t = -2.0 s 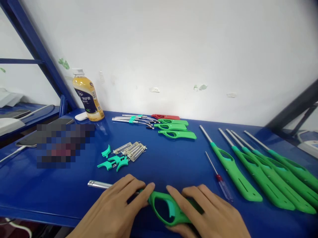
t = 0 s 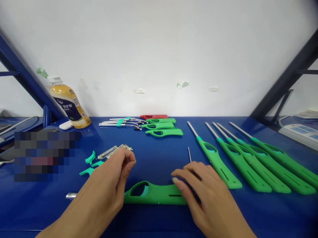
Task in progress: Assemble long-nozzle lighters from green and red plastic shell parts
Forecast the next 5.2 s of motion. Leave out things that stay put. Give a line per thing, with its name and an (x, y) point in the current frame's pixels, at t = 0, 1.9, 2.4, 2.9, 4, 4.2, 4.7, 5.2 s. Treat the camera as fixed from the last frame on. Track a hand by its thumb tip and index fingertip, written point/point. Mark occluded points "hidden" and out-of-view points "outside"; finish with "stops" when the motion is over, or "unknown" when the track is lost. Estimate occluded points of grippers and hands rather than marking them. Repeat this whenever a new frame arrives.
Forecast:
green long-nozzle lighter: (147, 194) (156, 195) (156, 195) (156, 195) (137, 194) stops
screwdriver with red and purple handle: (191, 161) hidden hidden (229, 197) (204, 172) (203, 170) (198, 170) (195, 165)
tiny metal screw: hidden (176, 181) (174, 178) (177, 176) hidden hidden hidden (189, 199)
left hand: (131, 162)/(129, 171) (184, 171)/(178, 179) (180, 169)/(174, 175) (184, 172)/(178, 179) (180, 187)/(190, 198) (181, 188)/(189, 196) (178, 184)/(189, 196) (180, 185)/(192, 196)

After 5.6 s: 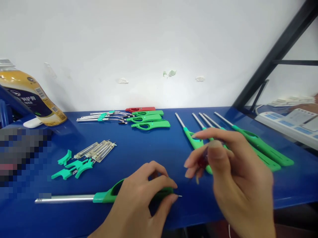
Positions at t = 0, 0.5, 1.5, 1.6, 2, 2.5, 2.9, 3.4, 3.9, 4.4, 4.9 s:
green long-nozzle lighter: (118, 192) (125, 184) (116, 188) (118, 188) (118, 187) (122, 185) (126, 184) (127, 184) (130, 183) stops
screwdriver with red and purple handle: (203, 162) hidden hidden hidden hidden hidden hidden hidden (232, 178) (224, 181) (214, 179)
left hand: (168, 189)/(176, 189) (172, 188)/(176, 194) (148, 178)/(166, 178) (149, 175)/(167, 174) (156, 176)/(172, 178) (159, 182)/(171, 185) (169, 181)/(174, 185) (170, 184)/(175, 190) (169, 188)/(181, 192) (168, 191)/(180, 186) (173, 195)/(182, 187)
right hand: (204, 143)/(193, 139) (196, 160)/(186, 155) (192, 157)/(181, 154) (191, 157)/(180, 154) (197, 158)/(185, 158) (199, 158)/(187, 154) (197, 158)/(186, 152) (198, 160)/(187, 154) (244, 160)/(223, 154) (249, 175)/(231, 172) (227, 172)/(213, 167)

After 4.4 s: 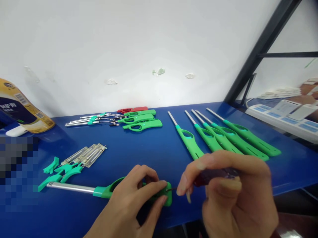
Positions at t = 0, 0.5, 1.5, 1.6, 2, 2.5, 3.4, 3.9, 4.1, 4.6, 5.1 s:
green long-nozzle lighter: (118, 187) (118, 187) (116, 191) stops
screwdriver with red and purple handle: (200, 180) (192, 178) (173, 175) (169, 177) (170, 176) (171, 173) (167, 172) (169, 174) (166, 179) (175, 175) (165, 189)
left hand: (158, 192)/(170, 186) (164, 195)/(172, 186) (164, 193)/(171, 193) (164, 194)/(169, 197) (167, 195)/(169, 189) (165, 194)/(169, 192) (168, 198)/(170, 190) (163, 195)/(169, 192) (166, 196)/(169, 189) stops
right hand: (222, 172)/(208, 170) (204, 170)/(192, 165) (154, 173)/(150, 165) (156, 180)/(150, 171) (169, 166)/(162, 162) (160, 167)/(156, 161) (172, 165)/(152, 151) (167, 173)/(160, 161) (174, 173)/(150, 159) (174, 172)/(166, 156) (175, 181)/(152, 179)

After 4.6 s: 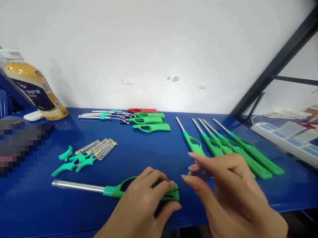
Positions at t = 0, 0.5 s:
screwdriver with red and purple handle: (197, 176) (188, 187)
right hand: (191, 174)/(195, 158) (195, 182)/(179, 177)

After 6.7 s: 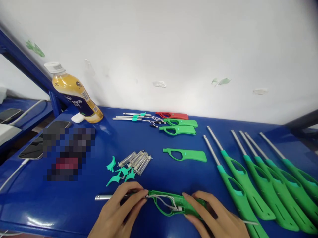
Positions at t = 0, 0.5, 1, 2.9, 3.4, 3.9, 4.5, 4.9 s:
teal plastic trigger: (130, 176) (130, 176) (130, 176) (130, 176) (130, 175) (158, 208) (170, 211) (169, 211)

